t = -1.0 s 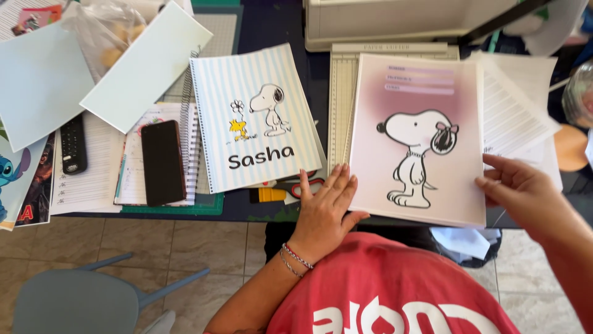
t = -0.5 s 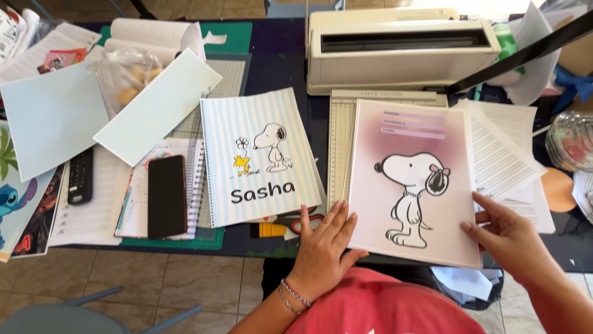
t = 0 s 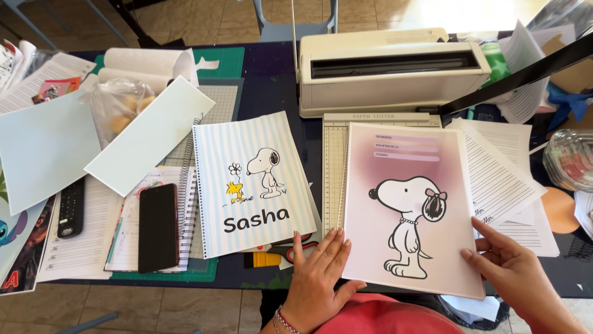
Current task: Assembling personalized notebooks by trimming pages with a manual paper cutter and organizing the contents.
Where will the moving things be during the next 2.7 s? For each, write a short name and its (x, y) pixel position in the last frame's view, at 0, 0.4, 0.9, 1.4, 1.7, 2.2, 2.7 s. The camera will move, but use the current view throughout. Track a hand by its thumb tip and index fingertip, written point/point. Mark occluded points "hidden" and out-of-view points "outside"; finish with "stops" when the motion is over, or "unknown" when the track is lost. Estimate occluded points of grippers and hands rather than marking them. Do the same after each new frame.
pink Snoopy cover sheet: (410, 208) (423, 202) (484, 216) (456, 217) (393, 212) (379, 220) (353, 204)
stack of hole-punched lined pages: hidden (352, 198) (381, 208) (370, 207) (334, 230) (452, 237) (452, 237)
left hand: (366, 283)/(352, 242) (364, 290)/(350, 244) (366, 217)/(343, 195) (333, 204)/(333, 198) (318, 217)/(326, 202) (324, 222)/(322, 203) (298, 215)/(301, 191)
right hand: (469, 253)/(473, 220) (487, 257)/(495, 228) (535, 287)/(549, 259) (514, 284)/(521, 253) (457, 260)/(459, 227) (439, 266)/(441, 229) (440, 262)/(441, 239)

